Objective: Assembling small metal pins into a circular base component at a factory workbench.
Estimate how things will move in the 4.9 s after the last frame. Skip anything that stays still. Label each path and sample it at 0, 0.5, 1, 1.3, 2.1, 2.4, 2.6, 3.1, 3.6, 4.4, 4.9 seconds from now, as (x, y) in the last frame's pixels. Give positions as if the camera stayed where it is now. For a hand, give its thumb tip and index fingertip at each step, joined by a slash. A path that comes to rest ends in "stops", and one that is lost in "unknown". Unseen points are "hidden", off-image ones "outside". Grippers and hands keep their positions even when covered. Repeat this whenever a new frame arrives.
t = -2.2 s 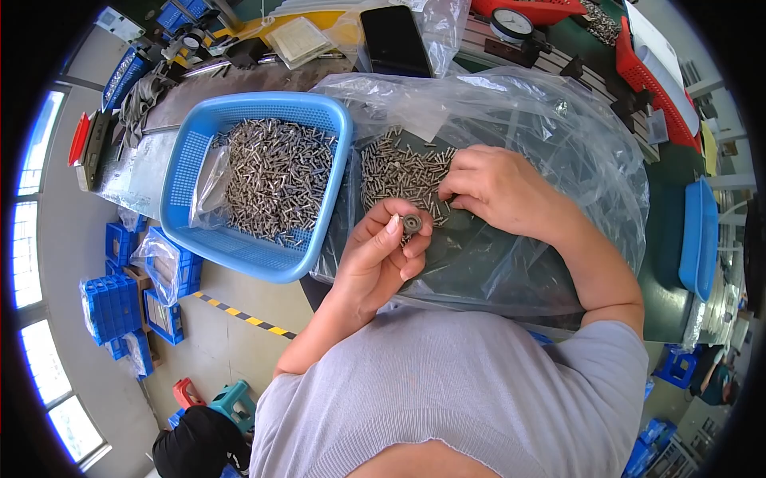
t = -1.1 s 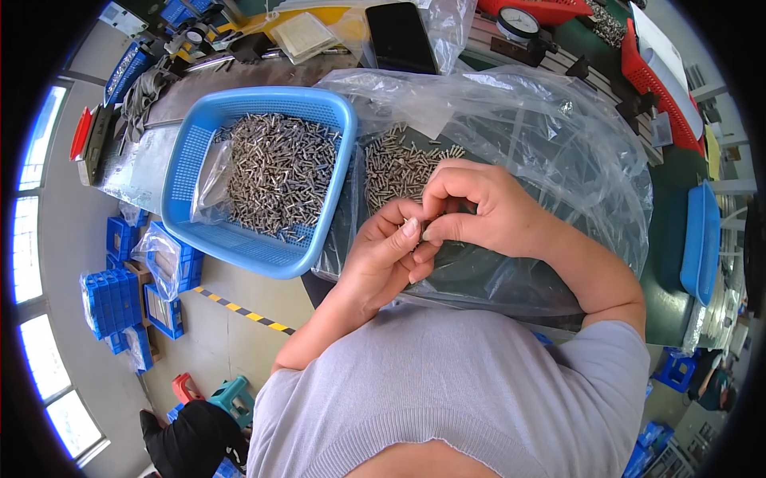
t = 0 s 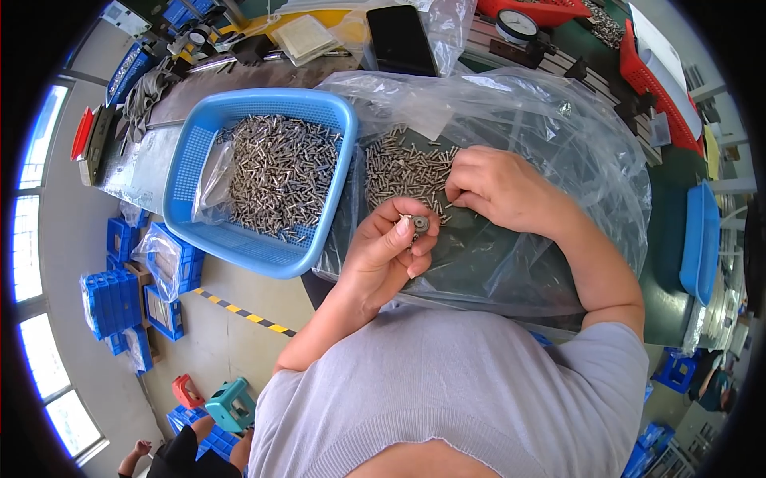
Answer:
small metal pin: hidden hidden hidden hidden hidden hidden hidden (437, 207) (416, 218) hidden hidden
right hand: (464, 203)/(461, 193) (450, 214)/(454, 202) (444, 221)/(451, 213) (436, 225)/(442, 214) (446, 213)/(445, 204) (454, 224)/(453, 214) (451, 216)/(455, 211) (457, 207)/(457, 202) (431, 220)/(428, 213) (427, 229)/(418, 214) (443, 210)/(444, 201)

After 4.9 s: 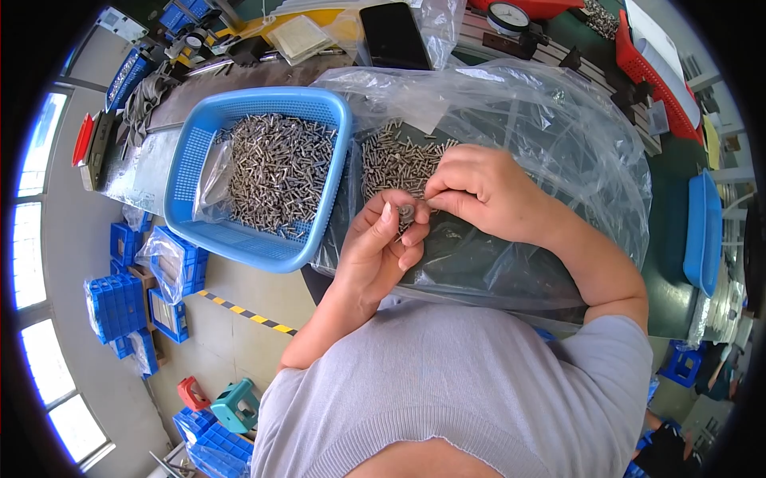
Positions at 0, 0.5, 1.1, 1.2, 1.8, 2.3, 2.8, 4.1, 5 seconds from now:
small round metal base: (406, 212) (402, 215) (412, 217) (414, 217) (416, 218) (412, 219) (412, 210) (421, 215) (407, 207)
left hand: (381, 202)/(406, 200) (376, 206)/(403, 200) (388, 203)/(411, 204) (390, 203)/(413, 205) (393, 202)/(417, 208) (393, 203)/(420, 206) (393, 205)/(413, 201) (407, 212)/(422, 206) (386, 205)/(408, 195)
right hand: (441, 203)/(441, 193) (437, 211)/(440, 208) (432, 200)/(433, 196) (427, 205)/(431, 200) (425, 211)/(425, 209) (423, 225)/(417, 208) (444, 194)/(446, 181) (433, 214)/(435, 200) (446, 203)/(447, 192)

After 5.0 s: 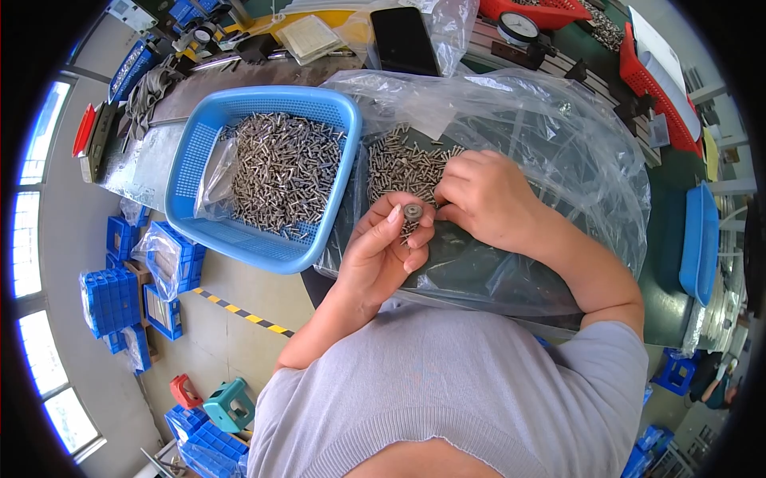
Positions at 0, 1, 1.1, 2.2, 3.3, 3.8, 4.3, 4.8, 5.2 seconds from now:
left hand: (393, 209)/(414, 200) (404, 213)/(421, 210) (404, 214)/(422, 211) (388, 205)/(416, 203) (376, 205)/(405, 198) (394, 206)/(416, 208) (394, 208)/(413, 209) (397, 206)/(420, 211) (387, 204)/(416, 204)
right hand: (450, 209)/(451, 198) (440, 214)/(439, 209) (440, 216)/(439, 210) (440, 210)/(440, 202) (450, 208)/(447, 197) (435, 210)/(436, 202) (428, 216)/(427, 208) (428, 221)/(420, 204) (431, 215)/(430, 206)

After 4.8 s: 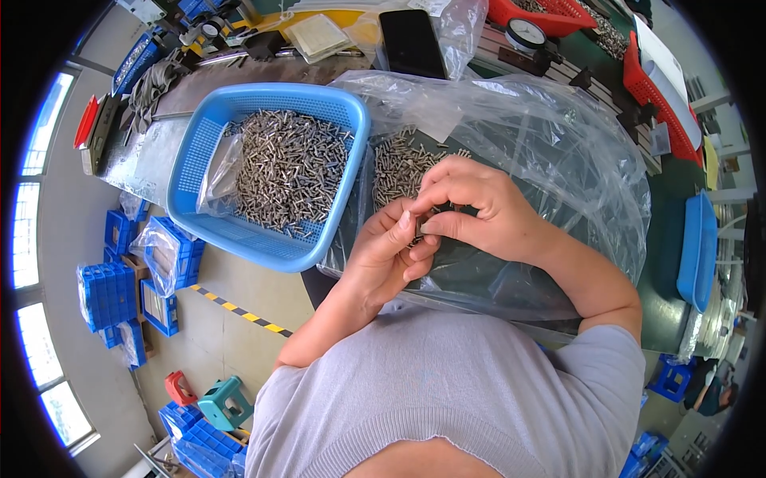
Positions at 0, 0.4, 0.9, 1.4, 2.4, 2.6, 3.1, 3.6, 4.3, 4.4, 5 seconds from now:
small round metal base: (420, 223) (416, 220) (409, 214) (420, 218) (418, 219) (406, 214) (416, 216) stops
handful of metal pins: (415, 240) (412, 235) (404, 231) (416, 234) (413, 235) (401, 232) (408, 234) (415, 237) (417, 238) (418, 238) (412, 235)
left hand: (402, 208)/(424, 213) (392, 205)/(420, 206) (383, 209)/(409, 199) (400, 209)/(421, 211) (397, 206)/(422, 205) (384, 206)/(409, 204) (394, 208)/(416, 209) (403, 212)/(419, 210) (407, 210)/(430, 211) (406, 208)/(429, 209) (398, 207)/(421, 209)
right hand: (433, 223)/(425, 206) (435, 218)/(435, 208) (439, 217)/(446, 210) (435, 209)/(438, 208) (432, 219)/(437, 206) (448, 202)/(451, 190) (448, 206)/(450, 195) (434, 214)/(439, 208) (434, 221)/(435, 204) (436, 219)/(438, 203) (460, 205)/(457, 192)

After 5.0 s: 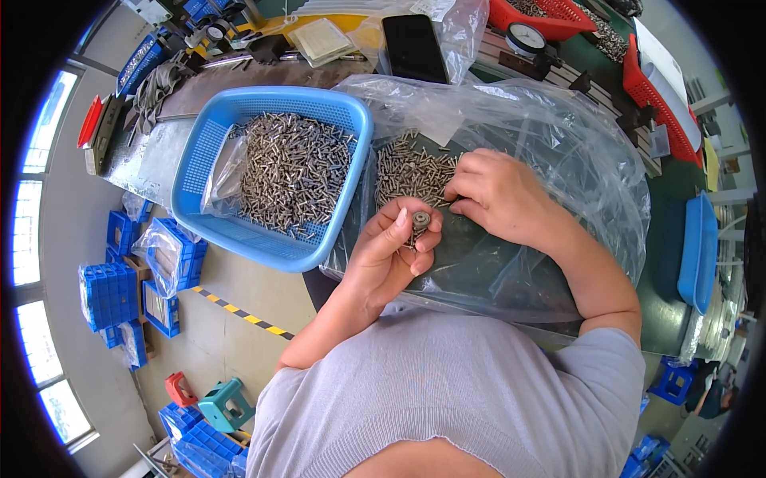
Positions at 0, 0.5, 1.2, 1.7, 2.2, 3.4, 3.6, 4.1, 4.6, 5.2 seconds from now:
small round metal base: (421, 220) (418, 222) (423, 225) (417, 219) (414, 219) (423, 226) (425, 224) (419, 217) (400, 213) (405, 218)
handful of metal pins: (414, 237) (412, 239) (417, 242) (409, 238) (408, 236) (417, 243) (418, 245) (412, 236) (394, 237) hidden
left hand: (400, 208)/(424, 211) (399, 209)/(419, 215) (407, 210)/(426, 214) (395, 208)/(421, 208) (392, 209)/(415, 206) (409, 211)/(425, 218) (412, 209)/(429, 218) (399, 212)/(418, 211) (373, 206)/(403, 197) (255, 158)/(265, 148)
right hand: (462, 208)/(459, 194) (452, 205)/(460, 199) (434, 226)/(438, 213) (440, 212)/(441, 204) (450, 209)/(446, 202) (432, 226)/(436, 214) (432, 227)/(436, 212) (441, 212)/(447, 204) stops

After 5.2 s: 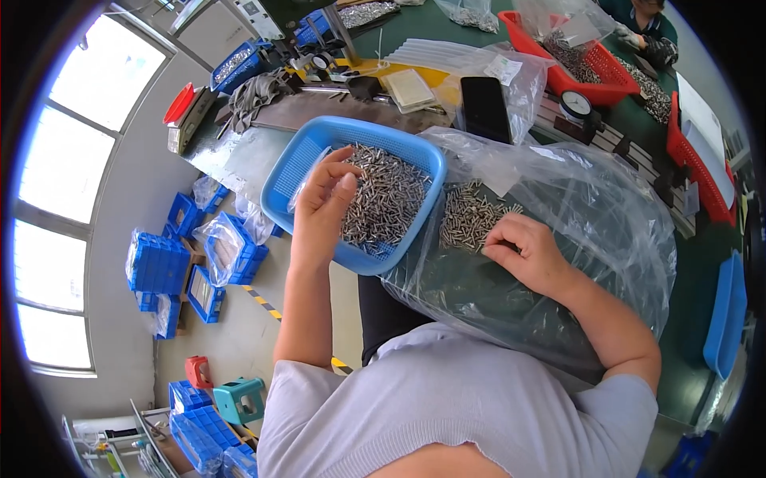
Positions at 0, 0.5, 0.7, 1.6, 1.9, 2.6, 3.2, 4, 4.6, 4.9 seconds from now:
small round metal base: (460, 245) (463, 249) (467, 249) (458, 245) (464, 245) (473, 254) (473, 255) (463, 243) (471, 250) (474, 255)
small metal pin: hidden hidden hidden hidden hidden hidden hidden (476, 232) (474, 248) hidden
left hand: (349, 175)/(357, 170) (449, 243)/(465, 239) (453, 240)/(469, 241) (444, 238)/(460, 235) (450, 238)/(463, 235) (462, 244)/(472, 244) (462, 245)/(475, 247) (448, 236)/(466, 231) (460, 241)/(470, 241) (463, 247)/(473, 248)
right hand: (493, 249)/(497, 244) (485, 250)/(479, 241) (486, 249)/(481, 244) (497, 249)/(496, 240) (497, 247)/(497, 241) (485, 254)/(493, 247) (481, 259)/(486, 244) (488, 245)/(486, 236) (484, 249)/(488, 245) (479, 256)/(484, 245)

